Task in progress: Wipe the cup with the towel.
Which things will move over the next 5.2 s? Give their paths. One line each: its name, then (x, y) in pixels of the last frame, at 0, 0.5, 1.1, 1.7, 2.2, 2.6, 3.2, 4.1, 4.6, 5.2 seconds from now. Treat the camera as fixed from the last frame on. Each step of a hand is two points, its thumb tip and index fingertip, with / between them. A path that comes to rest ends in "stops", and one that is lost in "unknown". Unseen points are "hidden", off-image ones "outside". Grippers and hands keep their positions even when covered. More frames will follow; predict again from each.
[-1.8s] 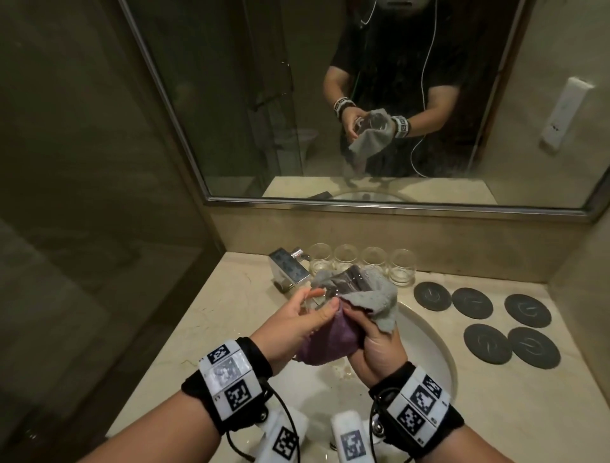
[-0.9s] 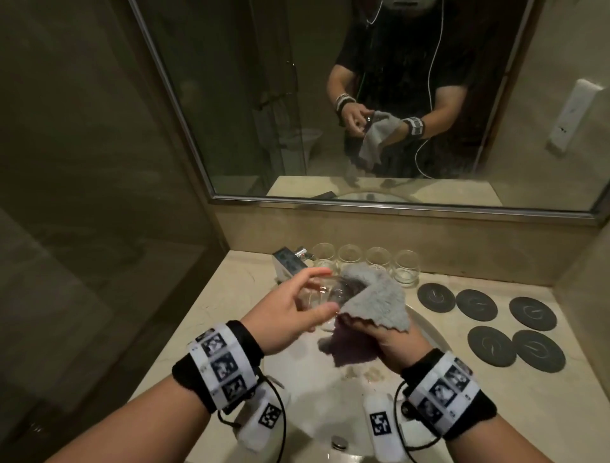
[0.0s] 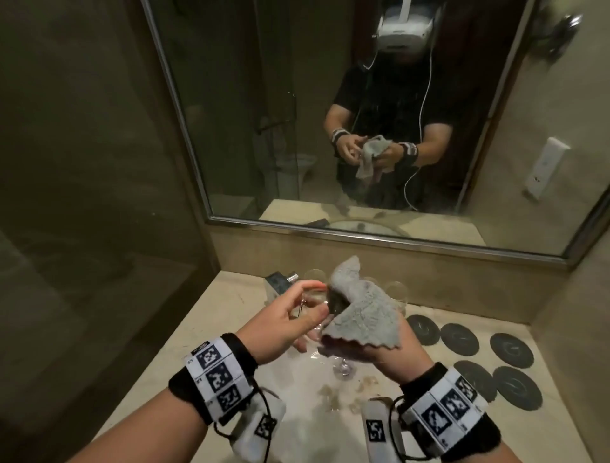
purple and grey towel: (362, 313) (359, 298) (333, 348) (334, 342) (344, 336) (358, 321) (338, 349) (353, 325) (358, 311) (344, 361)
clear glass cup: (322, 309) (317, 287) (306, 313) (307, 320) (312, 321) (316, 314) (319, 310) (323, 311) (323, 305) (323, 328)
left hand: (329, 310)/(330, 285) (314, 264)/(325, 250) (312, 335)/(322, 283) (300, 307)/(315, 284) (315, 329)/(319, 287) (320, 325)/(325, 283) (320, 328)/(326, 272) (324, 305)/(335, 278) (331, 326)/(334, 281) (322, 357)/(333, 295)
right hand: (333, 340)/(341, 298) (329, 299)/(345, 278) (333, 283)/(320, 286) (330, 296)/(326, 297) (333, 294)/(338, 298) (342, 295)/(344, 289) (347, 283)/(335, 295) (352, 290)/(347, 300) (350, 290)/(352, 291) (339, 300)/(334, 305)

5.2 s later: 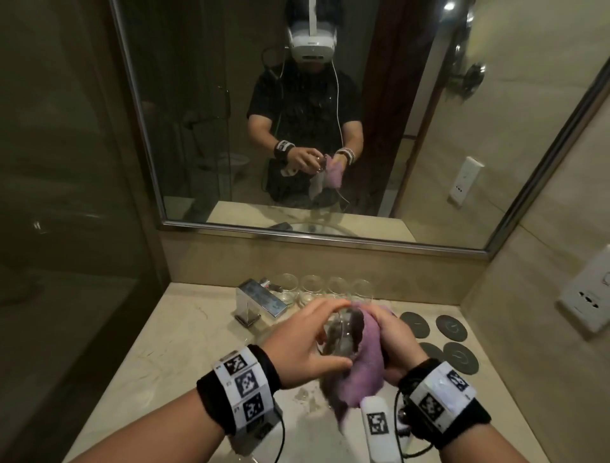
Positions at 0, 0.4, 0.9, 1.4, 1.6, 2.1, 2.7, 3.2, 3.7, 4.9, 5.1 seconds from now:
purple and grey towel: (362, 361) (358, 335) (349, 332) (345, 347) (345, 355) (358, 352) (361, 334) (355, 322) (350, 317) (347, 327) (338, 333)
clear glass cup: (342, 332) (332, 312) (336, 309) (336, 303) (346, 307) (355, 311) (401, 309) (407, 298) (387, 312) stops
left hand: (355, 361)/(354, 298) (348, 326)/(327, 293) (309, 298)/(333, 314) (311, 299)/(327, 306) (322, 300)/(334, 303) (349, 301)/(348, 299) (344, 278)/(352, 290) (339, 270)/(341, 285) (330, 274)/(331, 285) (326, 288)/(327, 299) (316, 295)/(319, 309)
right hand: (352, 303)/(341, 308) (364, 294)/(352, 287) (330, 350)/(320, 326) (334, 347)/(327, 354) (347, 347)/(340, 346) (372, 301)/(372, 281) (408, 294)/(418, 285) (405, 288)/(419, 274) (383, 303)/(395, 291) (361, 304)/(357, 293) (365, 300)/(359, 303)

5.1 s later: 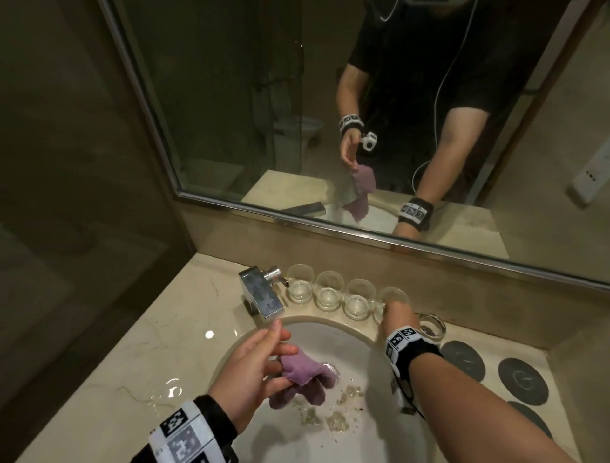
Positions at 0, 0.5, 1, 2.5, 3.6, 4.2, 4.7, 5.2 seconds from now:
purple and grey towel: (303, 376) (293, 379) (243, 403) (269, 389) (286, 367) (302, 384) (284, 411) (295, 410)
clear glass cup: (391, 305) (394, 289) (314, 322) (267, 304) (254, 342) (263, 353) (263, 370) (278, 381)
left hand: (279, 320)/(295, 332) (264, 320)/(283, 333) (236, 332)/(249, 354) (230, 308)/(257, 301) (217, 345)/(259, 345) (230, 354)/(263, 353) (227, 406)/(263, 347) (252, 372)/(273, 345)
right hand: (393, 317)/(387, 318) (399, 296)/(394, 298) (328, 353)/(328, 336) (307, 377)/(298, 370) (293, 344)/(285, 329) (294, 336)/(292, 340) (242, 445)/(242, 386) (252, 431)/(254, 401)

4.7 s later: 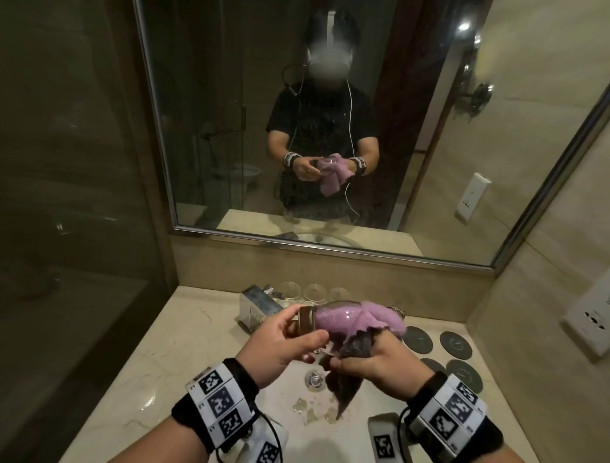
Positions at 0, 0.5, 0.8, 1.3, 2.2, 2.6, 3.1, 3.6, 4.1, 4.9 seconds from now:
purple and grey towel: (355, 334) (352, 343) (352, 343) (346, 356) (350, 357) (343, 354) (340, 351) (353, 361) (348, 359) (352, 362)
clear glass cup: (330, 320) (335, 331) (335, 326) (333, 325) (332, 330) (329, 325) (323, 325) (330, 332) (331, 336) (328, 331)
left hand: (325, 333)/(321, 310) (327, 318)/(326, 310) (325, 309)/(326, 310) (330, 342)/(328, 307) (331, 319)/(326, 306) (321, 302)/(318, 311) (322, 330)/(320, 306) (328, 351)/(328, 308) (326, 329)/(319, 308) (327, 334)/(321, 304)
right hand: (332, 362)/(321, 329) (328, 362)/(321, 348) (333, 349)/(324, 331) (335, 342)/(325, 321) (349, 315)/(331, 319) (347, 315)/(329, 313) (346, 308)/(325, 312) (358, 314)/(329, 316) (349, 327)/(334, 320) (349, 338)/(327, 316)

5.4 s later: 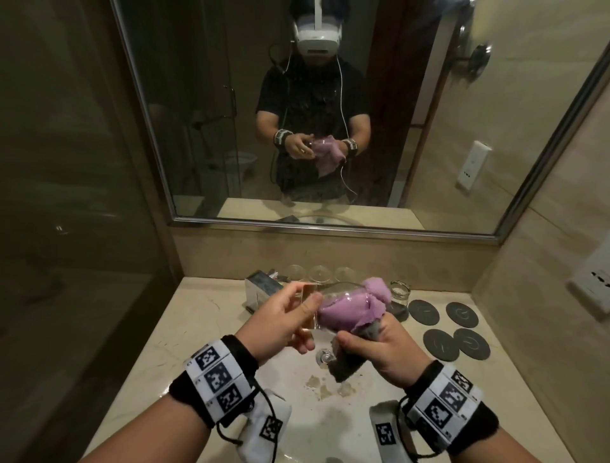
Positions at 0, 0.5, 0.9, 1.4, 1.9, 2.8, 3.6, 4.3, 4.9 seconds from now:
purple and grey towel: (354, 323) (359, 340) (357, 339) (374, 297) (372, 329) (365, 349) (360, 343) (363, 347) (369, 320)
clear glass cup: (335, 306) (338, 314) (337, 313) (330, 318) (334, 317) (339, 319) (335, 312) (338, 316) (344, 313)
left hand: (318, 293)/(321, 287) (337, 329)/(338, 292) (318, 304)/(324, 300) (311, 302)/(328, 310) (315, 300)/(333, 308) (356, 334)/(352, 289) (353, 327)/(343, 274) (353, 329)/(353, 285) (360, 311)/(350, 291)
right hand: (338, 328)/(327, 307) (351, 324)/(333, 309) (366, 358)/(333, 332) (366, 317)/(348, 311) (365, 314)/(351, 296) (362, 294)/(354, 299) (358, 289)/(338, 299) (370, 285)/(339, 301) (374, 299)/(363, 291)

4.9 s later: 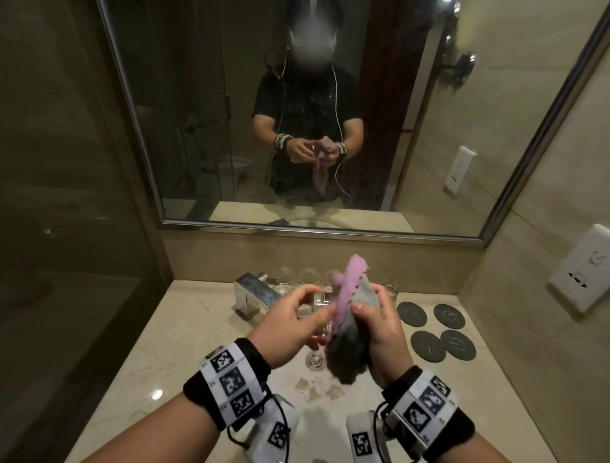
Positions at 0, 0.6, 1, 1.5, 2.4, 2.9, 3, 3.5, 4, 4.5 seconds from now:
purple and grey towel: (350, 320) (344, 346) (341, 345) (348, 337) (366, 323) (335, 368) (340, 356) (375, 326) (362, 338) (339, 343)
clear glass cup: (325, 313) (324, 311) (322, 313) (324, 322) (317, 326) (330, 330) (326, 326) (314, 317) (314, 314) (313, 321)
left hand: (339, 310)/(332, 292) (338, 315)/(326, 284) (338, 313)/(326, 295) (349, 343)/(337, 298) (341, 335)/(316, 301) (353, 351)/(337, 307) (346, 343)/(329, 303) (334, 321)/(315, 297) (333, 317)/(315, 294) (335, 338)/(319, 301)
right hand: (354, 299)/(345, 291) (355, 290)/(331, 300) (352, 295)/(336, 296) (350, 302)/(335, 306) (375, 295)/(361, 279) (374, 304)/(333, 301) (369, 303)/(339, 297) (401, 297)/(370, 289) (361, 299)/(345, 305) (347, 309)/(331, 309)

